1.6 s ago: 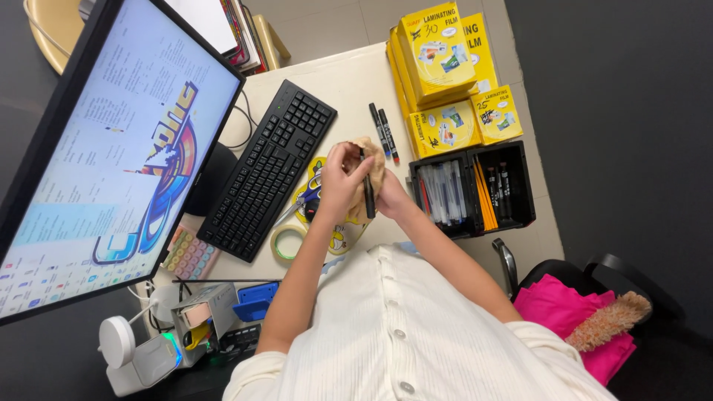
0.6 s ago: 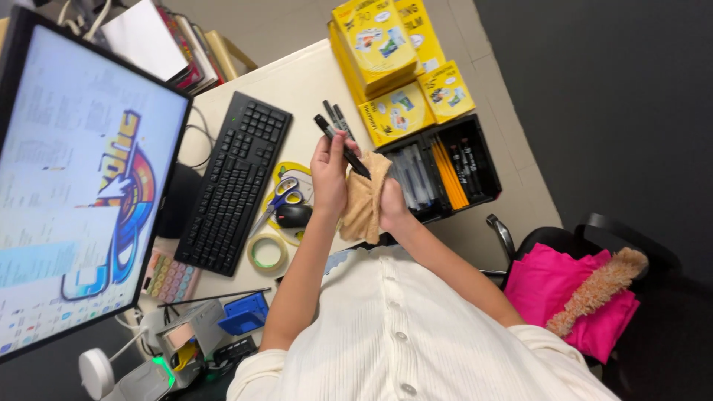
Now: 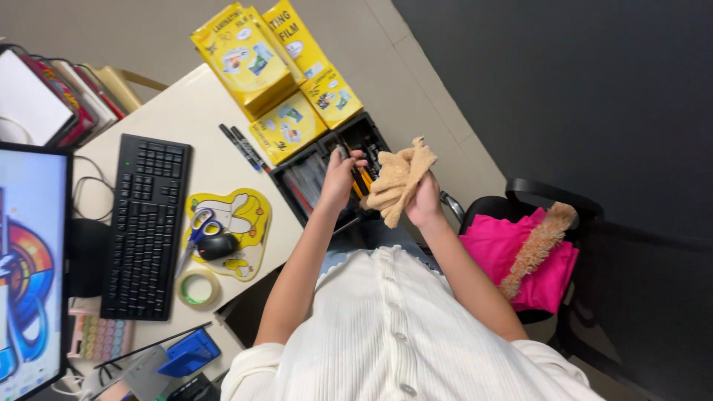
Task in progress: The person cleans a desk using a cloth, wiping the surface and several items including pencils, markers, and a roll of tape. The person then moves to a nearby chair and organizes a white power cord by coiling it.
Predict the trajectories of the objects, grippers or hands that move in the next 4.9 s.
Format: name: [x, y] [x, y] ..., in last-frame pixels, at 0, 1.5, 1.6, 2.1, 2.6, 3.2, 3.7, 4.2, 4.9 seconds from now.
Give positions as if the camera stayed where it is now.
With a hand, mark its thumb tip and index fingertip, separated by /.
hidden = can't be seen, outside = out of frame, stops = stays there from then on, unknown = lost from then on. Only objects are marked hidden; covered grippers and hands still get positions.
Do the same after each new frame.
tan cloth: [399, 182] [269, 191] [266, 190] [245, 170] [215, 217] [218, 163] [226, 169] [240, 161] [362, 168]
black marker with blue end: [239, 148] [233, 148] [229, 150] [226, 194] [191, 182] [227, 209] [234, 201] [253, 206] [354, 157]
left hand: [350, 156]/[348, 145] [242, 168]/[249, 156] [245, 170]/[249, 161] [211, 175]/[204, 164] [152, 182]/[152, 168] [224, 217]/[192, 194] [233, 226]/[236, 210] [236, 196]/[250, 199] [341, 140]/[345, 146]
right hand: [423, 161]/[404, 156] [287, 168]/[265, 168] [284, 168]/[264, 166] [242, 179]/[237, 169] [206, 197]/[195, 189] [212, 175]/[215, 157] [223, 149]/[213, 148] [252, 167]/[242, 160] [374, 147]/[361, 144]

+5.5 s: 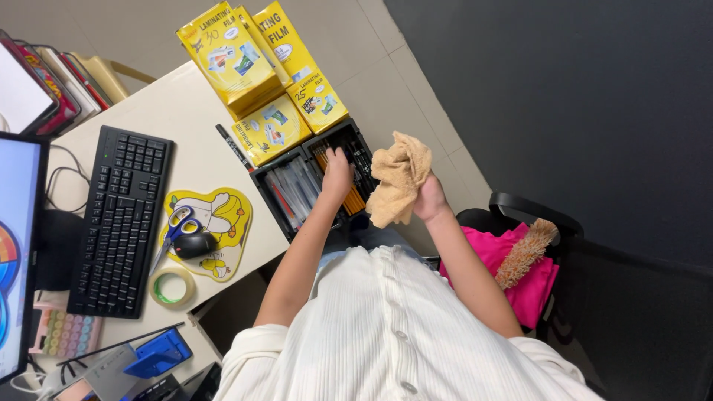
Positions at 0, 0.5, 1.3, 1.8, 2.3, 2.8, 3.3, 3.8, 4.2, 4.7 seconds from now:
tan cloth: [398, 178] [306, 179] [225, 183] [182, 160] [189, 211] [195, 181] [217, 177] [302, 154] [395, 148] [378, 167]
black marker with red end: [235, 148] [235, 148] [187, 165] [169, 191] [171, 208] [189, 198] [225, 209] [290, 188] [347, 165] hidden
left hand: [351, 165]/[338, 149] [244, 151]/[249, 149] [200, 192]/[187, 184] [150, 215]/[150, 203] [147, 202]/[165, 194] [187, 226]/[168, 204] [219, 231]/[220, 208] [273, 197]/[295, 192] [349, 181]/[350, 173] [360, 187]/[358, 176]
right hand: [418, 158]/[399, 154] [322, 160]/[298, 157] [217, 180]/[204, 181] [172, 155]/[177, 166] [183, 212]/[189, 211] [177, 190]/[186, 180] [218, 168]/[228, 161] [313, 137]/[302, 137] [416, 125]/[402, 117] [385, 148]/[364, 148]

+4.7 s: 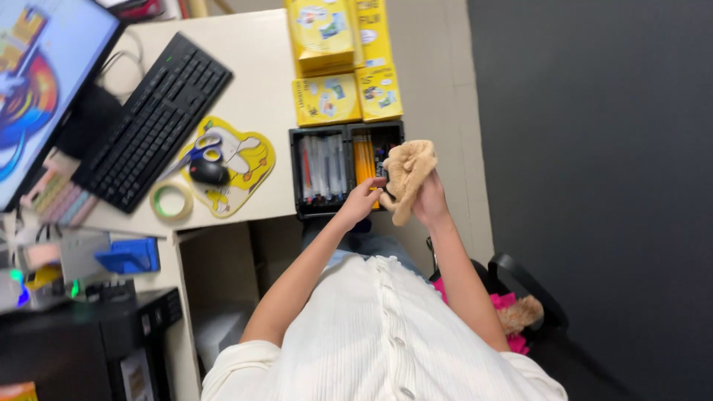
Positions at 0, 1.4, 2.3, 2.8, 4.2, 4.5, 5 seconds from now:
tan cloth: [408, 176] [257, 161] [250, 170] stops
roll of tape with green core: [172, 202] [161, 193] [174, 207] [162, 221] stops
blue-handled scissors: [195, 154] [195, 154] [195, 154] [195, 154] [10, 209] outside outside
left hand: [380, 190]/[382, 179] [167, 213]/[155, 207] [160, 235]/[155, 229] [183, 228]/[174, 223] [60, 233]/[11, 224] [3, 292]/outside [65, 292]/[35, 295]
right hand: [423, 161]/[402, 152] [236, 164]/[244, 162] [186, 173]/[193, 195] [202, 201]/[188, 185] [30, 206]/outside outside outside

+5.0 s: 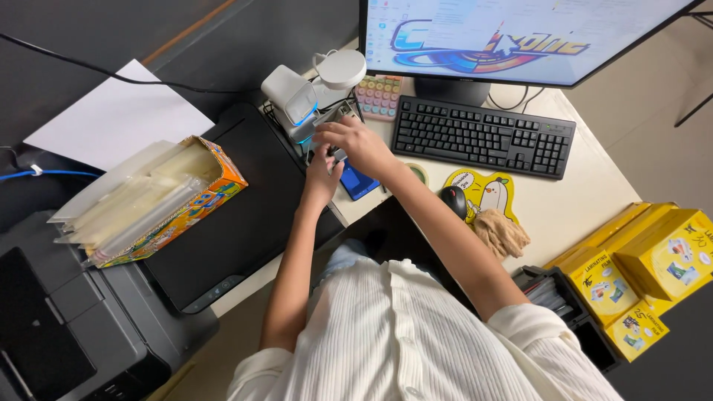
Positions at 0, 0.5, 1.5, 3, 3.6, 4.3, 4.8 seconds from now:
blue-handled scissors: [329, 148] [331, 149] [347, 145] [470, 264] hidden hidden hidden
left hand: [342, 164]/[326, 139] [347, 162]/[339, 144] [356, 179]/[343, 152] [609, 399]/[621, 382] outside outside outside
right hand: [337, 152]/[316, 137] [334, 145]/[326, 137] [354, 170]/[337, 143] outside/[633, 396] outside outside outside

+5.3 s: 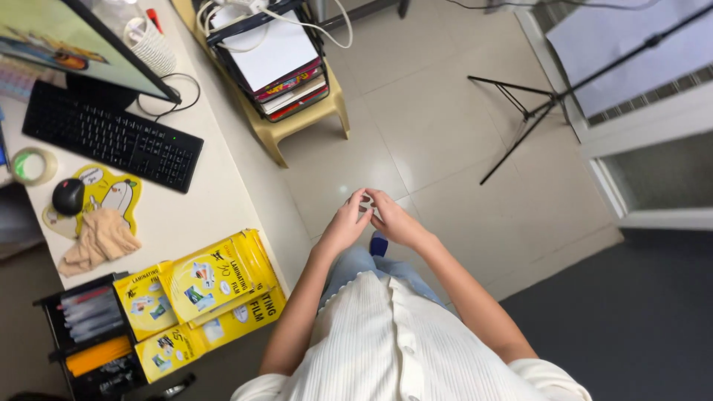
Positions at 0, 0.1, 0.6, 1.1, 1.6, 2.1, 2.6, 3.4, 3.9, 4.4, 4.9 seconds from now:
white power strip with cord: [236, 11] [236, 11] [236, 11] [236, 11] outside [259, 20] [243, 17] [267, 28] [278, 36] [269, 33] [247, 24]
left hand: [371, 210]/[365, 190] [372, 191]/[364, 172] [336, 119]/[324, 105] [281, 39]/[272, 30] [264, 6]/[253, 3] [265, 13]/[258, 13] [273, 38]/[260, 34] [261, 24]/outside [287, 19]/[274, 18] outside outside
right hand: [370, 216]/[364, 190] [371, 199]/[365, 173] [336, 122]/[324, 99] [282, 31]/[269, 16] outside [278, 29]/[258, 4] outside outside outside outside [272, 18]/[271, 21]

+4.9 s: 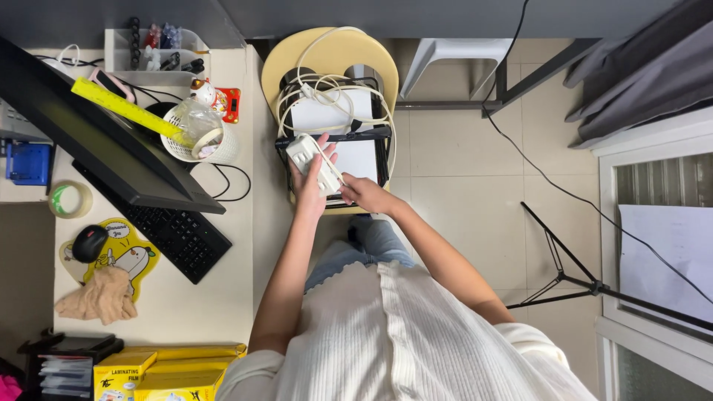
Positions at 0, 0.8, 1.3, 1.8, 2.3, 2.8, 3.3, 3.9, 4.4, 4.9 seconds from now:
white power strip with cord: [315, 165] [324, 150] [317, 137] [298, 156] [318, 180] [304, 178] [284, 175] [293, 202] [290, 188] [292, 179]
left hand: [319, 155]/[307, 138] [324, 139]/[317, 128] [323, 123]/[320, 120] [313, 153]/[291, 141] [340, 180]/[333, 166] [319, 170]/[323, 161] [280, 154]/[283, 150] [315, 191]/[310, 180] [308, 181]/[302, 161] [299, 168]/[297, 152]
right hand: [340, 188]/[338, 186] [379, 182]/[381, 165] [358, 178]/[357, 167] [345, 177]/[342, 168] [334, 153]/[333, 142] [330, 141]/[332, 134] [316, 139]/[326, 134] [300, 150]/[288, 133] [298, 162]/[281, 150] [314, 151]/[313, 144]

